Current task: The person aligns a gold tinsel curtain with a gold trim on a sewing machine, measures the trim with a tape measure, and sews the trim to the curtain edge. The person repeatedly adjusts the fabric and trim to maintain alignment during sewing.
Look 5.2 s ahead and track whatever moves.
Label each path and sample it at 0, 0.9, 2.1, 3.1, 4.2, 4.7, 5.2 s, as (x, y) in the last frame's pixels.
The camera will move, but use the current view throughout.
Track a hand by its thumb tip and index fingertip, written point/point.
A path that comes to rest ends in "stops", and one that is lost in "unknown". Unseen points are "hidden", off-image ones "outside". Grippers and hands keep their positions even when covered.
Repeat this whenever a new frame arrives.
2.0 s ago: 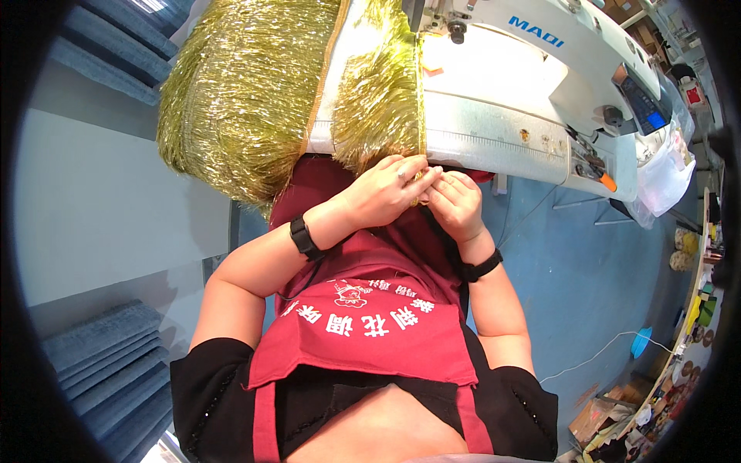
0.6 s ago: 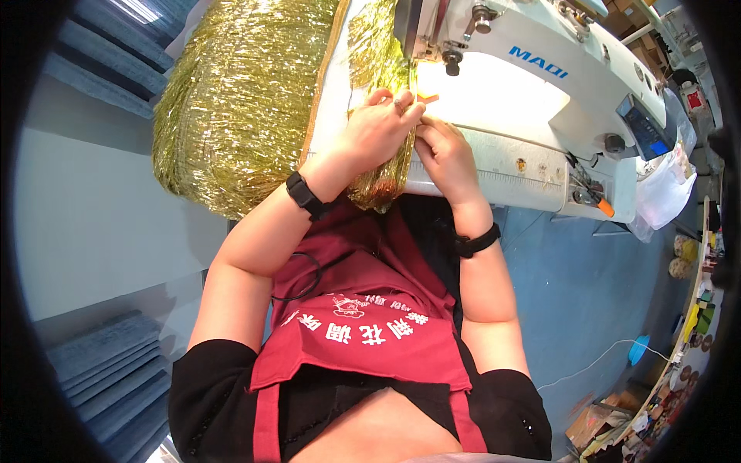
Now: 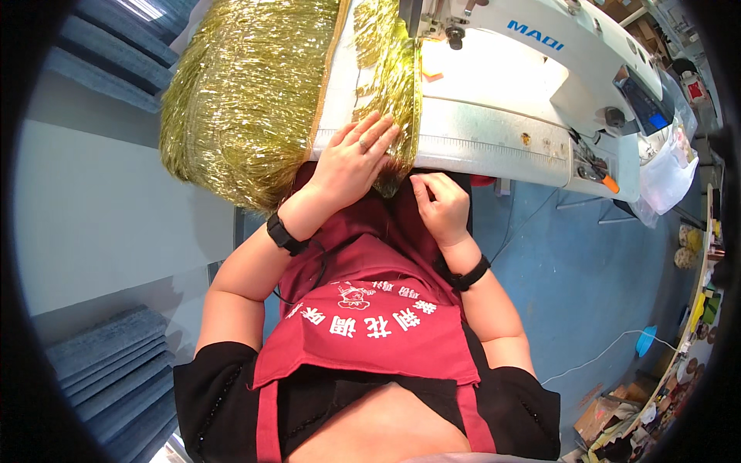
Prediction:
gold tinsel fringe strip: (388, 93) (378, 85) (376, 97) (382, 79) (388, 89) (373, 126) (370, 110)
left hand: (384, 157)/(395, 125) (403, 158)/(380, 156) (409, 180)/(407, 166) (411, 135)/(416, 125) (395, 134)/(406, 122) (313, 146)/(321, 140) (377, 184)/(360, 187)
right hand: (413, 180)/(418, 172) (391, 198)/(390, 188) (422, 207)/(413, 198) (465, 126)/(462, 115) (424, 192)/(421, 178) (405, 209)/(405, 201) (440, 164)/(435, 149)

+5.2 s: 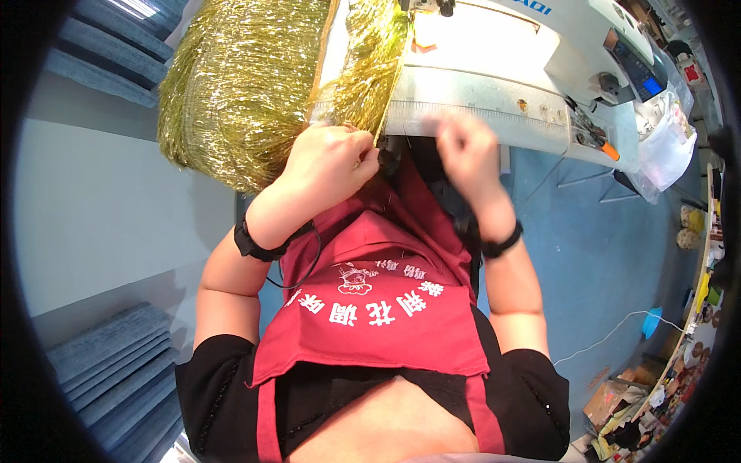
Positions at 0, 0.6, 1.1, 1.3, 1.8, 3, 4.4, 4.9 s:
gold tinsel fringe strip: (365, 81) (373, 85) (378, 85) (378, 81) (384, 65) (381, 68) (371, 103) (371, 102)
left hand: (375, 154)/(359, 158) (403, 174)/(394, 171) (409, 175)/(404, 170) (410, 167)/(406, 160) (413, 126)/(410, 121) (378, 127)/(409, 108) (411, 151)/(402, 153) (419, 160)/(396, 164)
right hand: (439, 133)/(432, 117) (427, 156)/(432, 155) (419, 159)/(411, 146) (420, 151)/(413, 137) (455, 144)/(450, 132) (423, 167)/(415, 150) (416, 196)/(410, 185) (413, 197)/(409, 188)

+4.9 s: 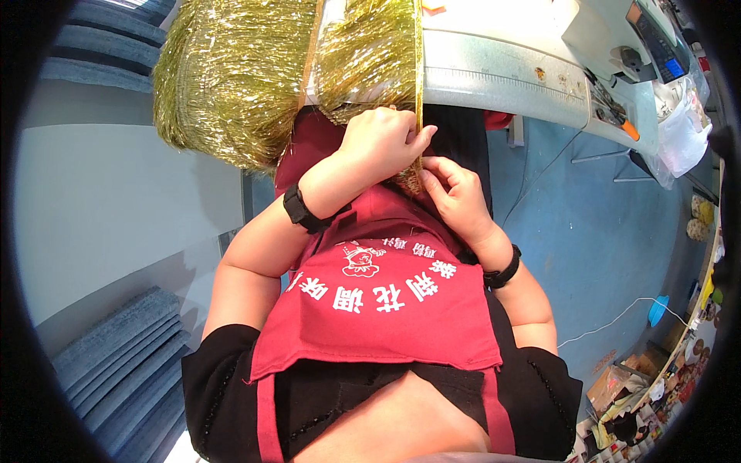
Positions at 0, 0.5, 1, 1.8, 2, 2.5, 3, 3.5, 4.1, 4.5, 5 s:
gold tinsel fringe strip: (373, 69) (372, 53) (381, 29) (381, 5) (377, 7) (361, 20) (380, 78) (385, 61) (364, 61) (384, 75) (386, 89)
left hand: (427, 132)/(403, 136) (422, 127)/(408, 131) (417, 93)/(406, 93) (414, 36)/(400, 42) (399, 49)/(382, 46) (380, 71)/(379, 63) (397, 39)/(379, 33) outside outside (358, 107)/(375, 64) (363, 97)/(393, 66)
right hand: (421, 172)/(417, 162) (420, 168)/(419, 161) (420, 121)/(418, 118) (415, 108)/(411, 86) (434, 110)/(427, 96) (307, 138)/(299, 112) (447, 160)/(441, 151) (428, 168)/(423, 158) (417, 151)/(419, 127) (420, 153)/(417, 150) (424, 158)/(421, 156)

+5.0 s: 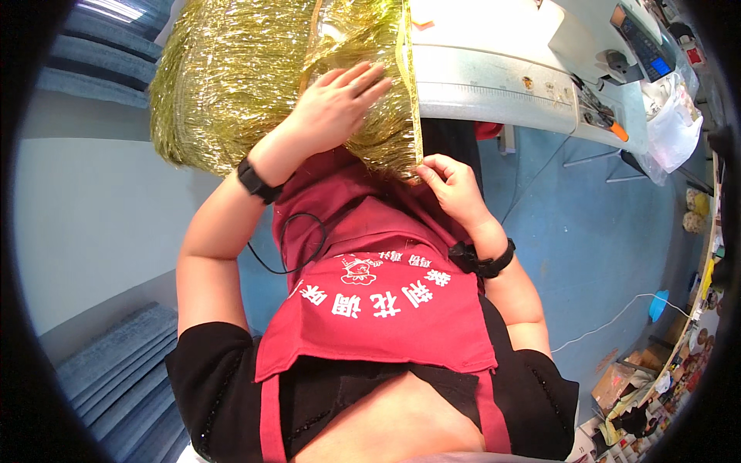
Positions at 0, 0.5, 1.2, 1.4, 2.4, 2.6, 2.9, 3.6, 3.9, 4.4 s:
gold tinsel fringe strip: (380, 102) (376, 88) (363, 55) (365, 53) (360, 65) stops
left hand: (358, 110)/(387, 79) (355, 125)/(350, 121) (363, 111)/(355, 114) (372, 120)/(364, 120) (385, 148)/(374, 147) (386, 152)/(376, 146) (401, 157)/(394, 140) (408, 158)/(403, 136) stops
right hand: (418, 168)/(415, 165) (416, 173)/(413, 170) (434, 80)/(448, 59) (366, 98)/(373, 73) (421, 88)/(407, 71) (424, 92)/(406, 79) (431, 99)/(411, 84) (432, 103)/(416, 88) stops

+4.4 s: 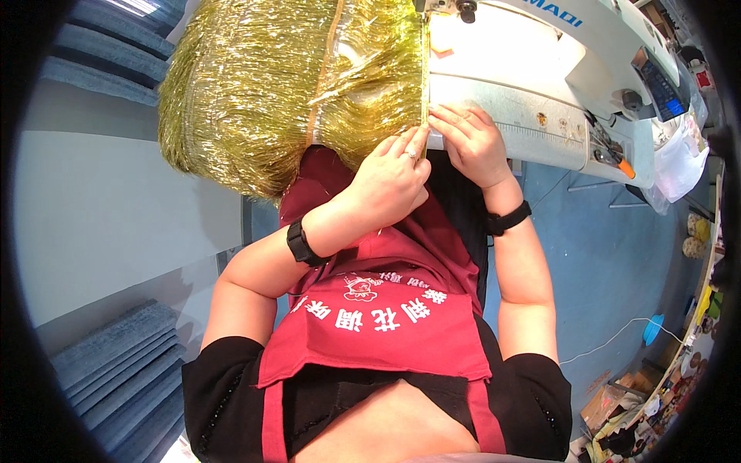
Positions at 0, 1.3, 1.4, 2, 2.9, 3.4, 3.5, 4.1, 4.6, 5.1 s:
gold tinsel fringe strip: (375, 87) (378, 70) (378, 70) (383, 51) (375, 68) (369, 77) (374, 77) (377, 98) (379, 99) (384, 78)
left hand: (418, 187)/(415, 165) (427, 151)/(420, 129) (429, 148)/(421, 126) (427, 105)/(419, 94) (318, 100)/(334, 72) (287, 158)/(299, 134) (309, 178)/(320, 154) (415, 217)/(410, 209) (418, 206)/(413, 199) (421, 171)/(419, 158)
right hand: (446, 131)/(433, 119) (448, 103)/(432, 88) (448, 100)/(433, 85) (470, 95)/(463, 80) (464, 93)/(459, 83) (452, 91)/(451, 76) (421, 90)/(435, 69) (428, 181)/(416, 165) (506, 180)/(500, 182) (517, 121)/(508, 121)

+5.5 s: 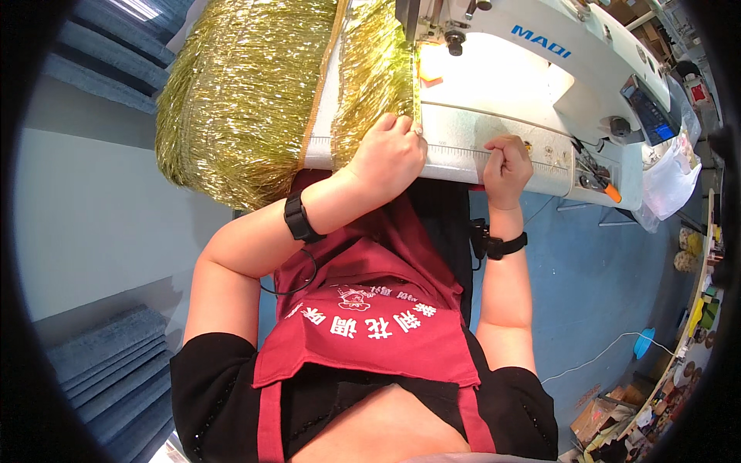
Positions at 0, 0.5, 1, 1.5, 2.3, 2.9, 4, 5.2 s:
gold tinsel fringe strip: (376, 83) (375, 66) (374, 73) (369, 88) (366, 118) (369, 108) (374, 110) (378, 71)
left hand: (409, 154)/(407, 145) (403, 112)/(408, 99) (359, 136)/(375, 102) (338, 175)/(347, 156) (401, 204)/(409, 188) (395, 193)/(402, 185) (402, 208)/(413, 189) (402, 138)/(410, 121)
right hand: (499, 146)/(490, 146) (495, 148)/(488, 149) (494, 147)/(486, 147) (370, 118)/(379, 90) (465, 195)/(456, 190) (413, 127)/(418, 90) (484, 201)/(476, 199) (495, 185)/(487, 182)

